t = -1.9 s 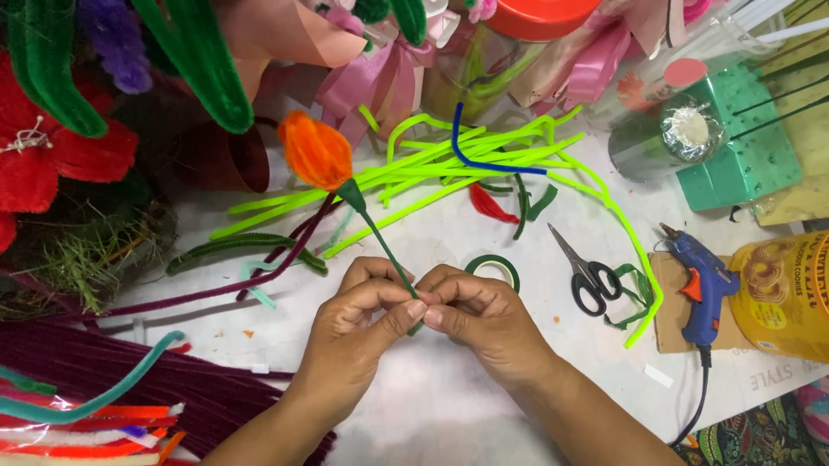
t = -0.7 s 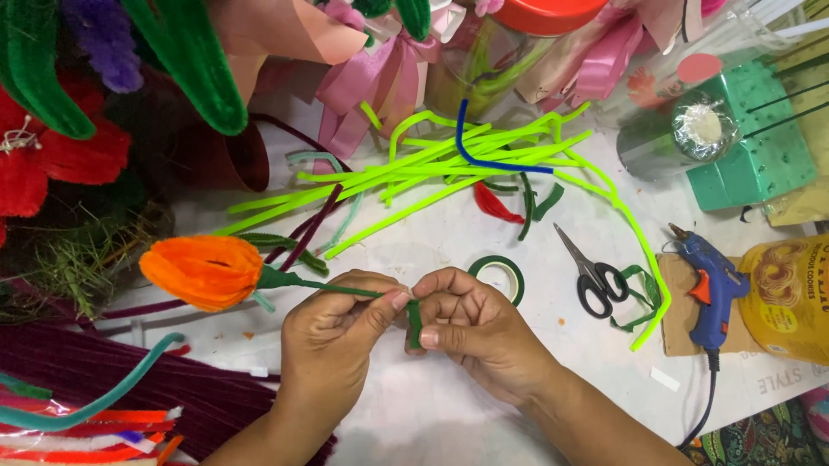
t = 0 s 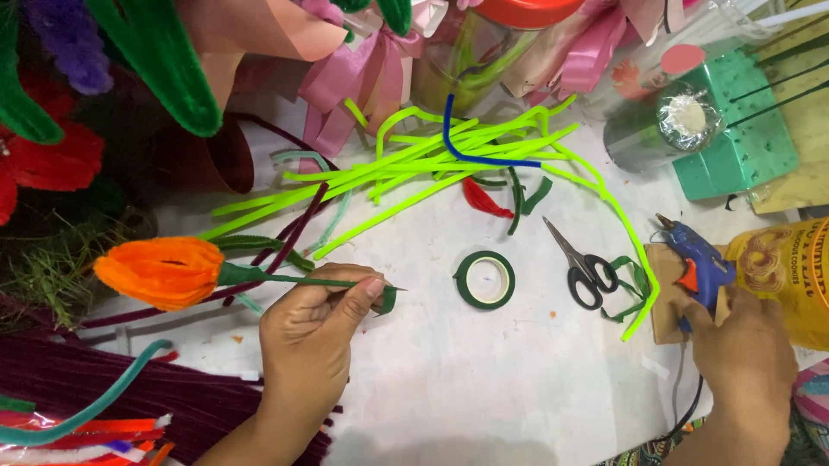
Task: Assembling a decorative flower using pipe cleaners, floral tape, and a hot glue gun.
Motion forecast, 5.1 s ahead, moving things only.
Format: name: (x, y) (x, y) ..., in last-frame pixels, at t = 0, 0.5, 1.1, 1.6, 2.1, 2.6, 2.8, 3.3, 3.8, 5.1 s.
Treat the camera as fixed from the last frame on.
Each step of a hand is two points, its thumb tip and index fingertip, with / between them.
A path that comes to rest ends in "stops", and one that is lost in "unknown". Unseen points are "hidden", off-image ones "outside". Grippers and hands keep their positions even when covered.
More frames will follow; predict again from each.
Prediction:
orange pipe-cleaner flower with green stem: (185, 273) (200, 270) (210, 268) (225, 272) (222, 273) (215, 273) (215, 274) (208, 272) (207, 269) (220, 266)
blue hot glue gun: (703, 268) (761, 266) (527, 317) (503, 317) (500, 319) (504, 323) (501, 320) (714, 263) (683, 268) (683, 268)
left hand: (376, 287)/(377, 285) (379, 286)/(379, 286) (383, 288)/(383, 286) (391, 292)/(391, 292) (392, 291)/(390, 293) (386, 291)/(386, 289) (387, 291)/(388, 289) (384, 290)/(385, 288) (384, 288)/(384, 286) (390, 292)/(391, 295)
right hand: (689, 298)/(731, 291) (727, 300)/(746, 284) (548, 343)/(516, 337) (518, 337)/(493, 330) (517, 341)/(492, 329) (522, 350)/(502, 333) (516, 348)/(500, 328) (733, 272)/(706, 264) (720, 275)/(756, 269) (399, 327)/(404, 335)

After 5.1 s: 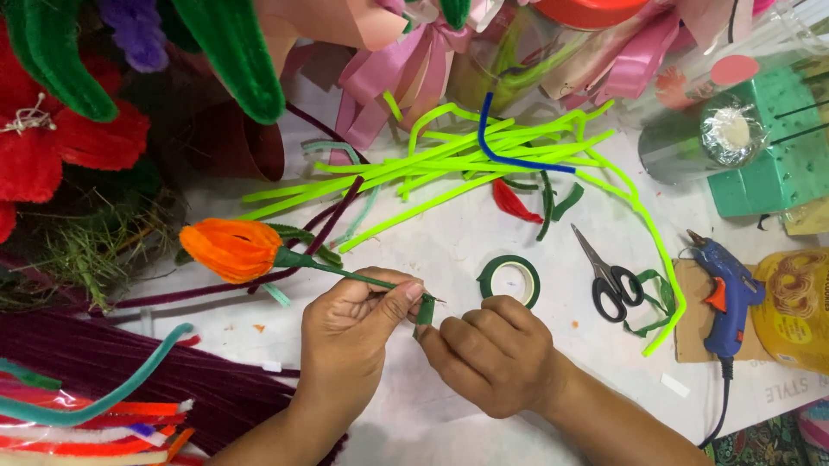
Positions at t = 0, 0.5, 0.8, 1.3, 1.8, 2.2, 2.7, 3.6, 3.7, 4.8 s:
orange pipe-cleaner flower with green stem: (250, 252) (273, 255) (272, 260) (276, 280) (247, 242) (265, 239) (283, 236) (261, 220) (263, 217) (254, 220)
left hand: (417, 289)/(417, 292) (430, 304)/(427, 316) (436, 315)/(443, 325) (441, 325)/(444, 331) (415, 292)/(416, 307) (419, 294)/(419, 315) (442, 336)/(449, 344) (412, 284)/(413, 290) (411, 285)/(410, 294) (407, 277)/(405, 286)
right hand: (426, 326)/(431, 335) (474, 294)/(480, 299) (465, 292)/(473, 297) (435, 347)/(432, 350) (444, 326)/(463, 303) (453, 324)/(443, 318) (444, 334)/(451, 340) (431, 305)/(450, 282) (428, 312)/(447, 279) (619, 308)/(631, 290)

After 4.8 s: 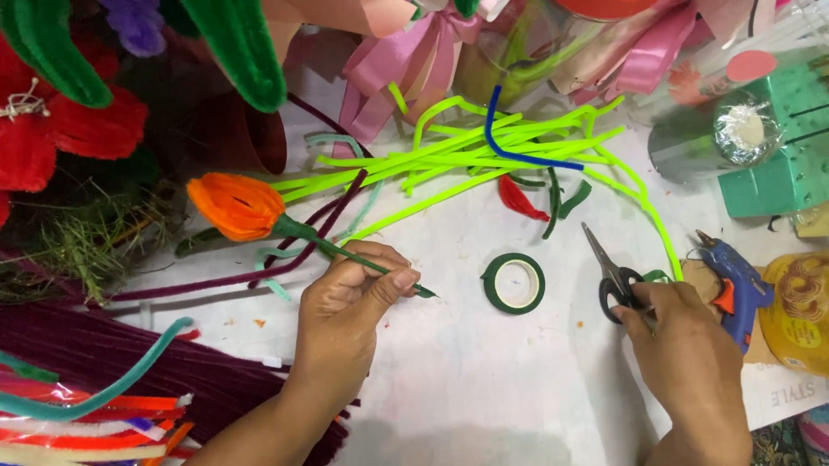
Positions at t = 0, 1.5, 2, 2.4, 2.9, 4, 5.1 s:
orange pipe-cleaner flower with green stem: (255, 215) (259, 219) (255, 218) (262, 218) (269, 235) (288, 215) (514, 223)
black-handled scissors: (615, 278) (487, 331) (562, 275) (554, 259) stops
left hand: (411, 275)/(408, 285) (408, 275)/(408, 284) (406, 273)/(405, 283) (407, 274)/(406, 282) (420, 283)/(421, 296) (430, 298)/(433, 309) (450, 343)/(459, 353)
right hand: (624, 310)/(637, 292) (501, 353)/(502, 347) (571, 295)/(568, 273) (575, 276)/(587, 262) (425, 300)/(442, 297) (447, 311)/(426, 360) (499, 276)/(497, 297)

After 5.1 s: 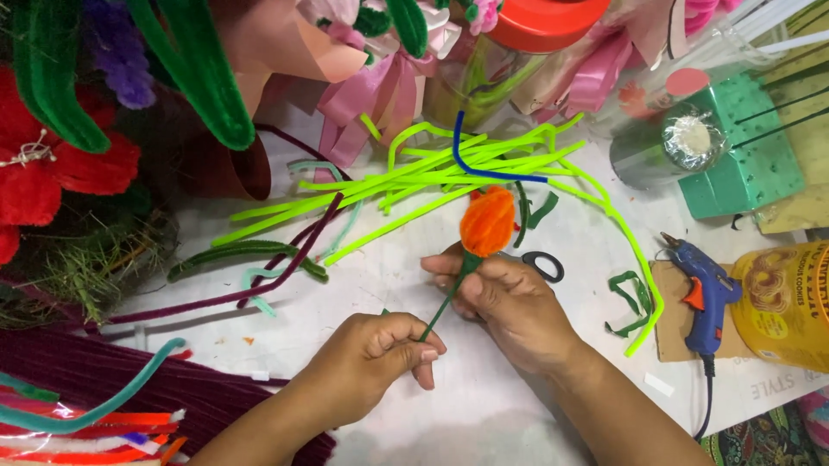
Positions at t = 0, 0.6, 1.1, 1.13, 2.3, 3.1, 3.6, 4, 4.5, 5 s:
orange pipe-cleaner flower with green stem: (483, 233) (473, 261) (409, 301) (416, 304) (424, 290) (425, 295) (423, 297) (427, 301) (428, 304) (430, 309)
left hand: (430, 349)/(440, 359) (441, 360)/(433, 270) (431, 336)/(424, 286) (436, 340)/(429, 294) (419, 319)/(430, 272) (425, 327)/(436, 279) (420, 321)/(434, 278) (424, 327)/(439, 287) (425, 328)/(442, 296) (429, 333)/(444, 303)
right hand: (469, 282)/(471, 302) (446, 321)/(444, 308) (461, 315)/(451, 302) (472, 311)/(463, 296) (447, 298)/(449, 270) (450, 292)/(454, 274) (453, 289)/(453, 281) (453, 291)/(452, 291) (451, 288)/(444, 302) (446, 294)/(446, 311)

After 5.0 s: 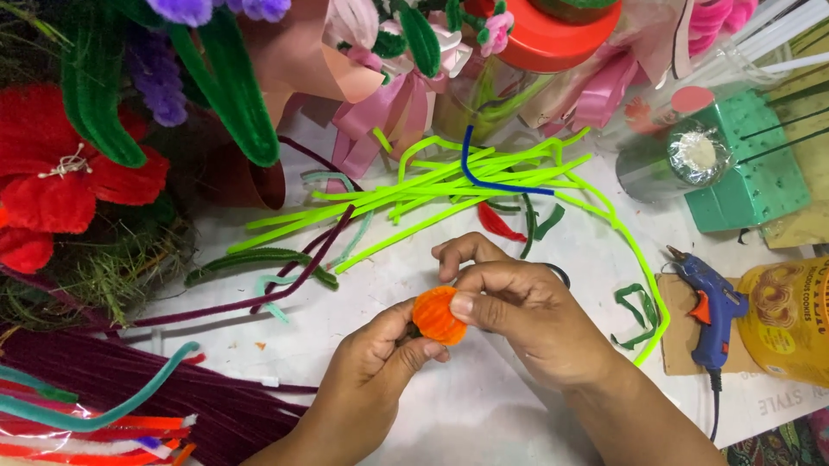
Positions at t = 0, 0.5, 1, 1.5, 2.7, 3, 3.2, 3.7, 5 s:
left hand: (436, 341)/(451, 312) (438, 347)/(460, 319) (433, 337)/(458, 318) (438, 348)/(457, 296) (435, 340)/(451, 294) (433, 341)/(458, 307) (433, 343)/(457, 316) (435, 345)/(463, 326) (429, 333)/(453, 319)
right hand: (455, 303)/(454, 320) (482, 316)/(474, 292) (486, 308)/(471, 293) (469, 312)/(474, 304) (458, 322)/(467, 301) (473, 319)/(471, 290) (476, 323)/(473, 291) (475, 325)/(482, 306) (468, 294)/(467, 296)

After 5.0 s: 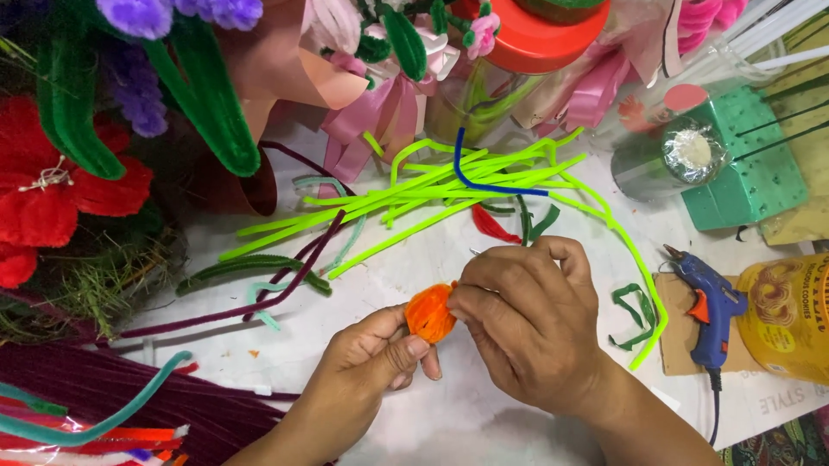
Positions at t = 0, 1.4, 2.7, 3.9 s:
orange pipe-cleaner flower with green stem: (430, 315) (433, 309) (430, 307) (443, 334)
left hand: (423, 338)/(448, 323) (423, 340)/(437, 307) (425, 339)/(442, 314) (422, 356)/(454, 353)
right hand: (460, 299)/(458, 301) (461, 321)/(464, 295) (458, 311)/(465, 304) (479, 336)/(473, 319)

